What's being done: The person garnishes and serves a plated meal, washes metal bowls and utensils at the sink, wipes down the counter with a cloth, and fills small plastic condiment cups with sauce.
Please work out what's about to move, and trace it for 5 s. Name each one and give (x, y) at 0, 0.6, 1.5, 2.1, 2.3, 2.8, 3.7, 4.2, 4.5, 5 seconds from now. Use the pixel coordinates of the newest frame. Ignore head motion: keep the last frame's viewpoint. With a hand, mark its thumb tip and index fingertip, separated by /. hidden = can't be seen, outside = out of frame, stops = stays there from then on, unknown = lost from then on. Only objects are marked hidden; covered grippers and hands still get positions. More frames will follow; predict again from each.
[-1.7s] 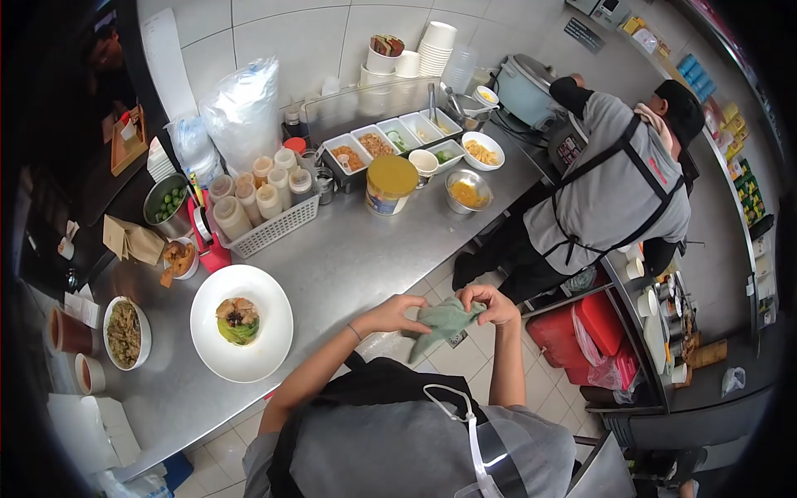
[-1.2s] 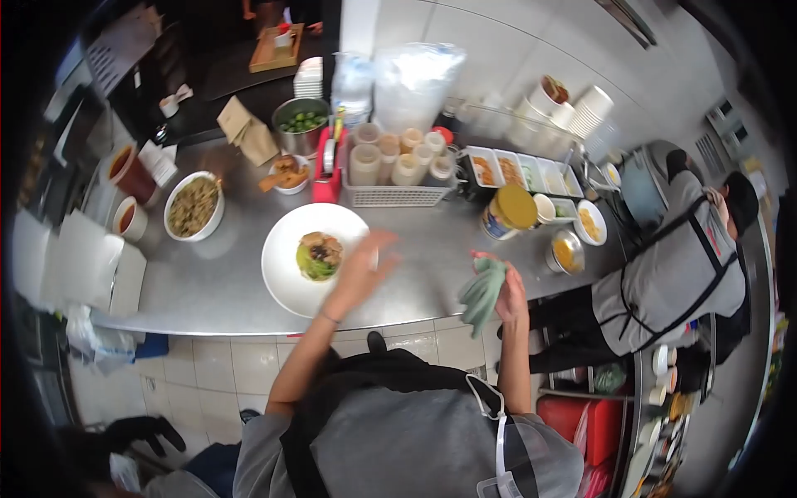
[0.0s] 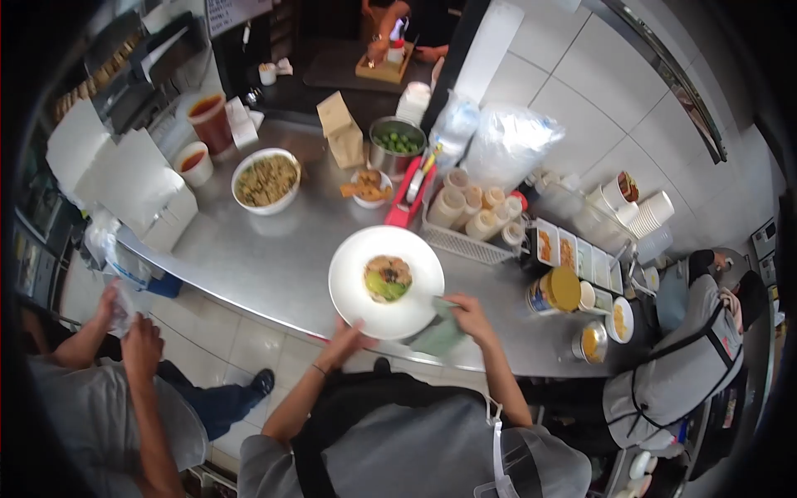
green cloth: (438, 332) (464, 324) (457, 294) (456, 293) (456, 293) (461, 290) (452, 291) stops
white plate with garnished meal: (386, 281) (394, 253) (365, 31) (350, 38) (351, 36) (390, 8) stops
white paper order ticket: hidden outside outside outside outside outside (467, 3) (244, 93) (238, 106) (237, 106)
left hand: (362, 318)/(351, 304) (359, 310)/(348, 283) (349, 57)/(339, 47) (339, 61)/(333, 56) (340, 60)/(327, 54) (391, 1)/outside (450, 12)/(466, 4) (244, 88)/(242, 85) (238, 100)/(234, 101) (234, 103)/(233, 105)
right hand: (453, 309)/(439, 299) (471, 312)/(467, 300) (453, 290)/(455, 283) (453, 291)/(456, 283) (453, 291)/(456, 284) (453, 292)/(457, 284) (452, 294)/(454, 284) (451, 294)/(455, 285) (451, 292)/(453, 282) (449, 286)/(453, 281)

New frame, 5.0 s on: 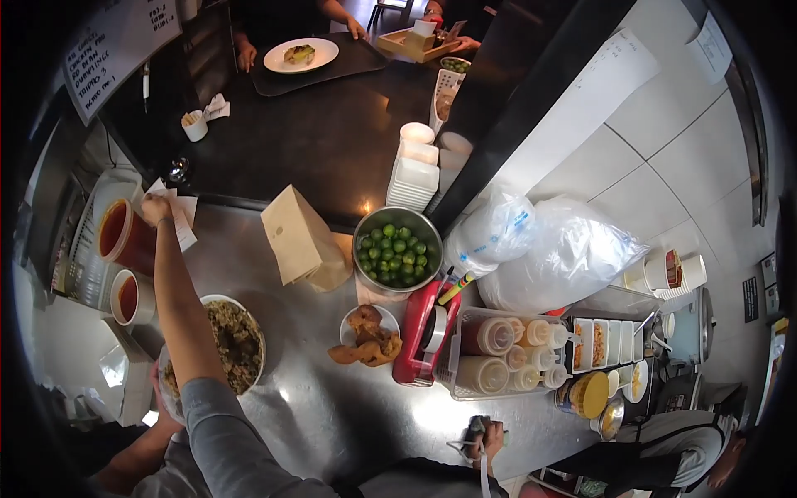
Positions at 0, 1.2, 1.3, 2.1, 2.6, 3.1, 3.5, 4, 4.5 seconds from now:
green cloth: (476, 436) (481, 438) (482, 440) (507, 469) stops
white paper order ticket: (161, 192) (167, 213) stops
small white bowl of fried food: (369, 336) (369, 336) (369, 336) (427, 473) (523, 493) stops
clear plastic bag: hidden hidden hidden hidden (627, 240) (749, 289) (721, 405) (589, 479) outside
left hand: (154, 191)/(154, 191) (283, 204)/(283, 226) (359, 268)/(351, 284) (387, 411)/(385, 408) (461, 444)/(446, 425) (606, 449)/(645, 450) (645, 426)/(664, 430) outside outside
right hand: (477, 429)/(481, 419) (484, 438)/(489, 426) (486, 437)/(494, 424) (618, 337)/(633, 315) (645, 203)/(641, 199) unknown

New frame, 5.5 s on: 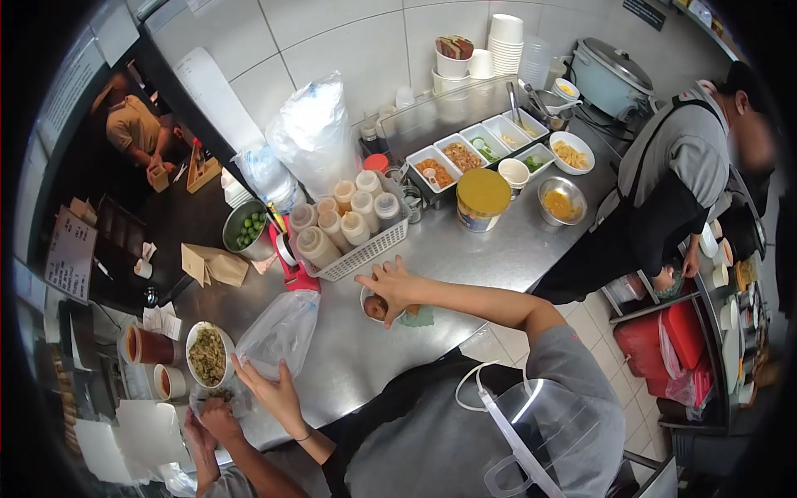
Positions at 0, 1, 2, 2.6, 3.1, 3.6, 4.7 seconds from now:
small white bowl of fried food: (381, 303) (390, 305) (441, 253) (455, 255) (455, 261) (455, 256) (443, 255)
clear plastic bag: (279, 334) (297, 321) (436, 253) (454, 254) (464, 261) (455, 238) (441, 244)
left hand: (278, 364)/(244, 353) (297, 354)/(258, 338) (446, 272)/(421, 234) (448, 285)/(452, 251) (456, 281)/(437, 244) (391, 233)/(387, 219) (445, 216)/(445, 205)
right hand: (391, 321)/(360, 275) (408, 318)/(365, 289) (443, 263)/(430, 220) (483, 252)/(485, 248) (493, 258)/(497, 263) (518, 199)/(523, 182) (431, 225)/(430, 197)

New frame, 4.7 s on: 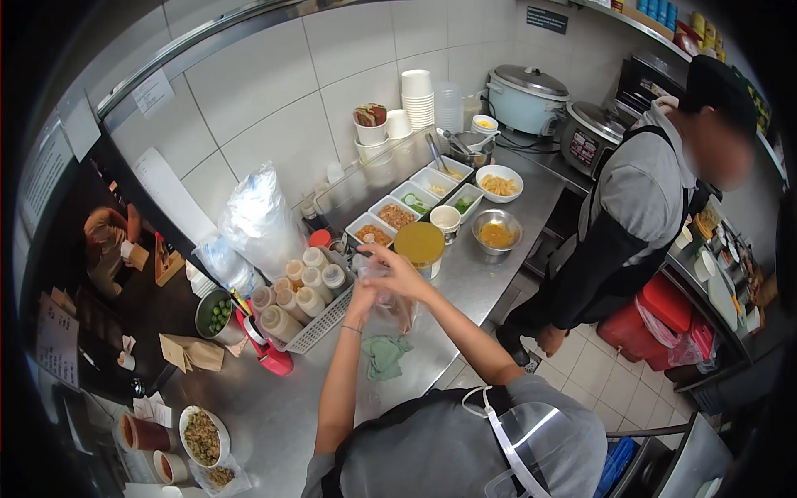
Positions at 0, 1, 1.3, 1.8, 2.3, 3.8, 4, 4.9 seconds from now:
green cloth: (386, 356) (386, 356) (386, 356) (386, 356) (386, 356) (511, 250) (514, 245) (530, 218)
left hand: (385, 274)/(383, 264) (371, 282)/(379, 277) (379, 284)/(376, 273) (365, 289)/(368, 282) (371, 273)/(382, 277) (435, 316)/(438, 311) (459, 312)/(463, 307) (494, 220)/(498, 222)
right hand: (370, 284)/(364, 260) (383, 265)/(378, 259) (380, 267)/(371, 264) (383, 283)/(367, 263) (386, 289)/(380, 281) (520, 254)/(514, 246) (526, 246)/(517, 237) (539, 223)/(530, 216)

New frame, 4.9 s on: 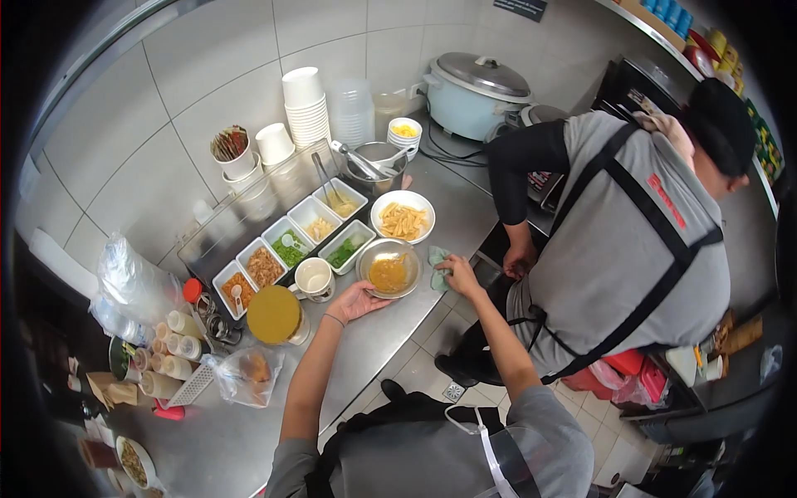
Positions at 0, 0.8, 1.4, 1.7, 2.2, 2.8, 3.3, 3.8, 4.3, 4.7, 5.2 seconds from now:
green cloth: (438, 266) (407, 287) (407, 287) (407, 287) (407, 287) (407, 287) (399, 280) hidden hidden hidden hidden
metal bowl with orange sauce residue: (389, 269) (356, 321) (338, 365) (332, 383) (332, 409) (335, 489) outside outside outside outside outside
left hand: (374, 282)/(386, 278) (351, 345)/(344, 329) (335, 400)/(325, 386) (336, 414)/(318, 398) (336, 445)/(319, 432) outside outside unknown
right hand: (448, 276)/(436, 265) (410, 262)/(405, 253) (410, 254)/(412, 250) (405, 216)/(403, 210) (397, 218)/(397, 216) unknown

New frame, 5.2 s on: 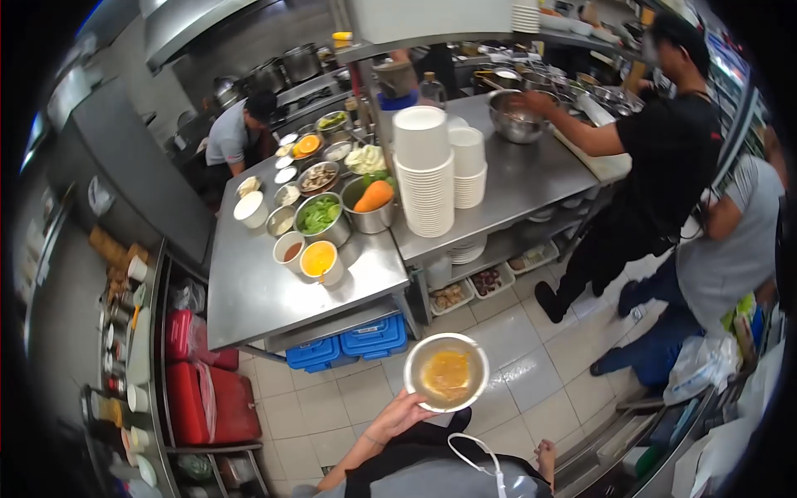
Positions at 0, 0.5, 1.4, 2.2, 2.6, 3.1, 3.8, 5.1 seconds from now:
metal bowl with orange sauce residue: (446, 372) (338, 394) (191, 387) (151, 320) (157, 284) (162, 239) (205, 168) (193, 161)
small round metal container: hidden hidden hidden hidden hidden (158, 256) (181, 185) (179, 156)
left hand: (426, 397)/(427, 376) (330, 422)/(326, 403) (188, 404)/(191, 394) (139, 330)/(149, 324) (149, 294)/(152, 289) (154, 253)/(158, 251) (174, 188)/(180, 187) (175, 158)/(175, 161)
right hand: (541, 440)/(540, 438) (507, 429)/(504, 429) (195, 369)/(199, 375) (156, 306)/(160, 308) (162, 271)/(166, 274) (168, 227)/(170, 229) (209, 161)/(210, 163) (198, 155)/(198, 154)

